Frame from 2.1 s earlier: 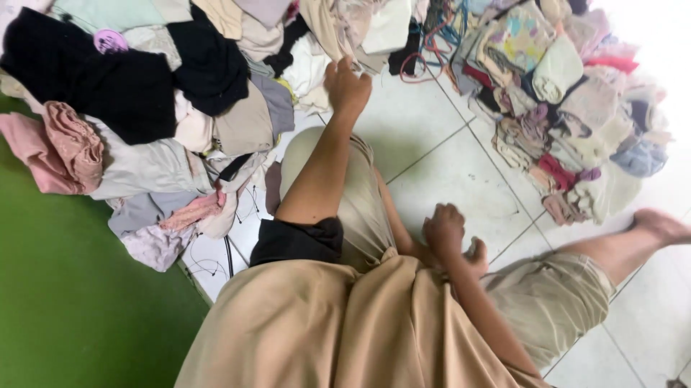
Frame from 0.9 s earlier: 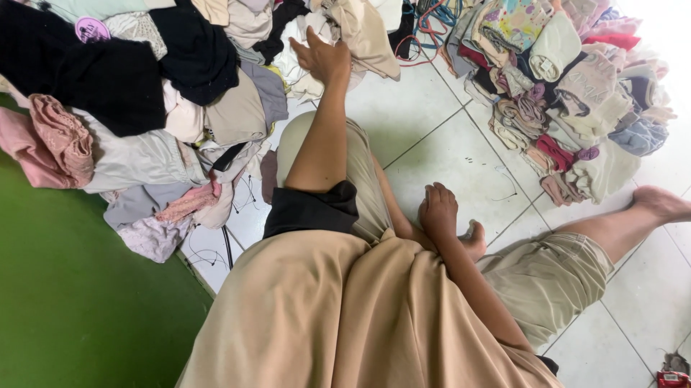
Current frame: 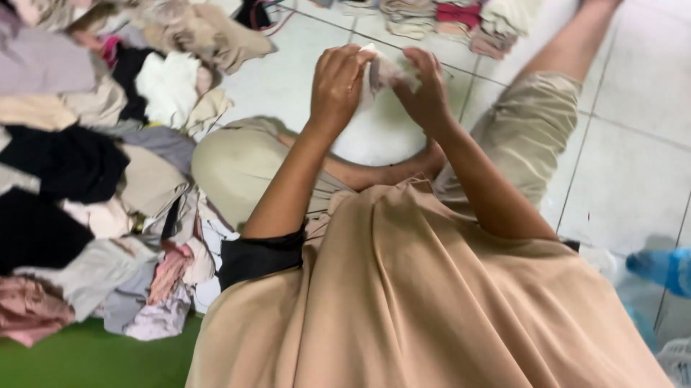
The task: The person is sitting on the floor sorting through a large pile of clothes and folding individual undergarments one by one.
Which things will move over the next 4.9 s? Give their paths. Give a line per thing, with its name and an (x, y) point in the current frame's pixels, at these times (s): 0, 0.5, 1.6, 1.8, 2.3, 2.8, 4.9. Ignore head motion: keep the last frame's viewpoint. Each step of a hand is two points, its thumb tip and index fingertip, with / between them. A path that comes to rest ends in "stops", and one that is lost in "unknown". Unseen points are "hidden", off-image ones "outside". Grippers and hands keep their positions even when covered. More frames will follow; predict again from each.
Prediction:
off-white underwear with grey waistband: (380, 71) (419, 73) (385, 54) (376, 87) (353, 96) (353, 93) (379, 102)
left hand: (362, 60)/(369, 50) (371, 29)/(383, 21) (334, 82)/(344, 78) (342, 124)/(344, 133) (340, 144)/(344, 144) (339, 131)/(343, 127) (337, 115)/(322, 106)
right hand: (392, 84)/(402, 54) (460, 75)/(458, 80) (458, 77)/(452, 82) (425, 123)/(418, 121) (373, 77)/(375, 79) (365, 146)/(351, 126) unknown

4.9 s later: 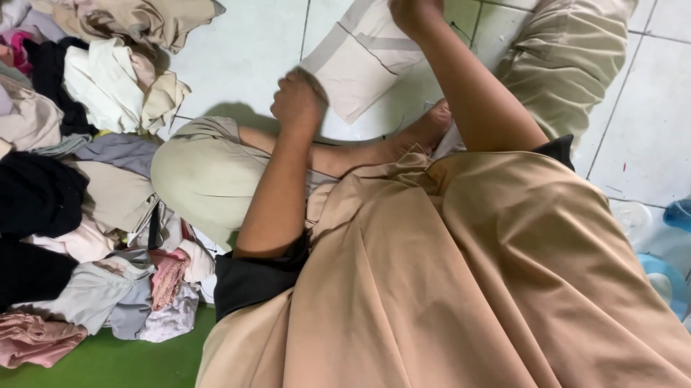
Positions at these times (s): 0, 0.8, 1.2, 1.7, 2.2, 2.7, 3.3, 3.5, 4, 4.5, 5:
off-white underwear with grey waistband: (362, 59) (345, 58) (332, 71) (340, 68) (342, 72) (330, 57) (358, 78) (355, 63) (369, 87) (362, 78) (376, 87)
left hand: (313, 88)/(292, 79) (310, 79)/(306, 79) (306, 74)/(304, 79) (303, 74)/(308, 80) (301, 71)/(306, 77) (318, 61)/(315, 43) (324, 63)/(326, 57) (326, 81)/(316, 39) (335, 92)/(323, 49) (321, 91)/(333, 90) (367, 111)/(362, 74)

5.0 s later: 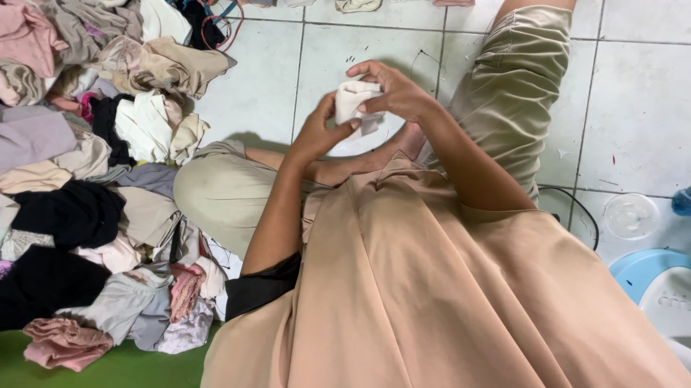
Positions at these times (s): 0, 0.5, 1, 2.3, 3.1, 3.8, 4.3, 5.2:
off-white underwear with grey waistband: (356, 103) (332, 98) hidden hidden hidden hidden hidden hidden
beige underwear with patterned trim: (181, 67) (181, 67) (181, 67) (101, 103) (339, 63) (343, 66) (291, 61) (328, 104)
left hand: (351, 124)/(344, 95) (323, 104)/(318, 101) (233, 96)/(232, 87) (253, 123)/(256, 127) (275, 128)/(266, 118) (289, 115)/(272, 92) (194, 107)/(155, 89) (316, 127)/(311, 114)
right hand: (363, 109)/(351, 72) (345, 100)/(346, 90) unknown

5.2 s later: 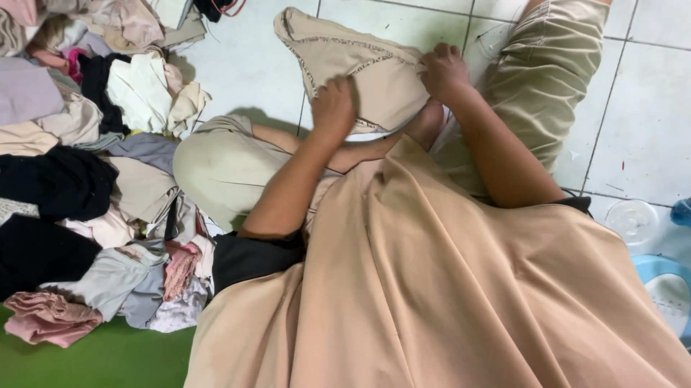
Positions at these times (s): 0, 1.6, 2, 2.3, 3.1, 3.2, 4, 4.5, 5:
beige underwear with patterned trim: (362, 73) (259, 12) (342, 78) (344, 82) (356, 70) (352, 68) (326, 59) (339, 103) (353, 106)
left hand: (348, 97)/(344, 82) (217, 20)/(217, 16) (314, 130)/(317, 131) (321, 124)/(328, 123) (358, 79)/(349, 62) (347, 82)/(342, 70) (304, 81)/(300, 78) (299, 91)/(277, 74) (333, 89)/(328, 76)

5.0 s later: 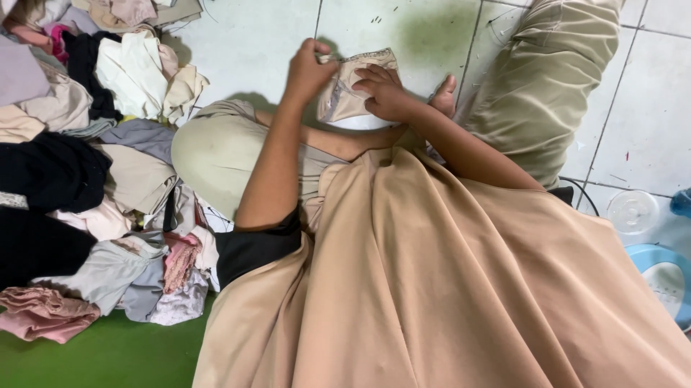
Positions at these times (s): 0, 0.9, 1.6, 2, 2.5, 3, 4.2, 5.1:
beige underwear with patterned trim: (354, 86) (365, 80) (363, 65) (374, 82) (373, 25) (352, 59) hidden hidden
left hand: (333, 68)/(327, 54) (352, 82)/(328, 65) (360, 71)/(349, 59) (367, 90)/(369, 79) (338, 41)/(362, 54) (331, 41)/(344, 44) (339, 41)/(346, 46) (329, 70)/(333, 70)
right hand: (372, 105)/(355, 87) (394, 66)/(389, 58) (396, 70)/(393, 40) (392, 81)/(375, 66) (391, 50)/(399, 44) (353, 107)/(362, 105) outside (636, 20)/outside

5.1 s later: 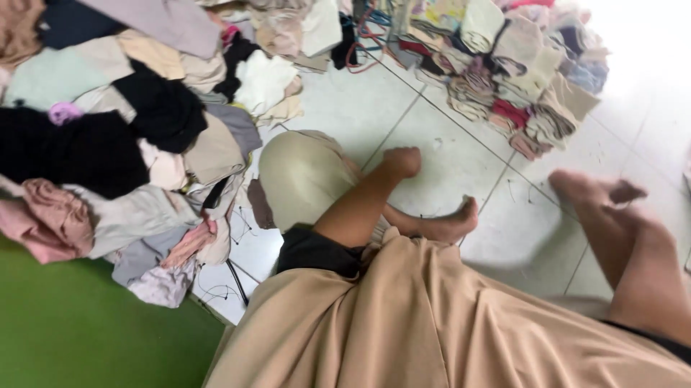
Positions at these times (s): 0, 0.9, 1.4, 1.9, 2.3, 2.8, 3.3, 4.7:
white undergarment: (263, 81) (263, 81) (263, 81) (261, 89) (260, 95) (256, 98) (307, 71) (421, 178)
left hand: (410, 163)/(408, 165) (390, 196)/(386, 180) unknown
right hand: (612, 205)/(596, 184) (453, 221)/(463, 222) (438, 226)/(447, 228) (425, 238)/(435, 239) (419, 224)/(427, 224) (413, 216)/(420, 219) (419, 212)/(426, 213) (464, 172)/(460, 173)

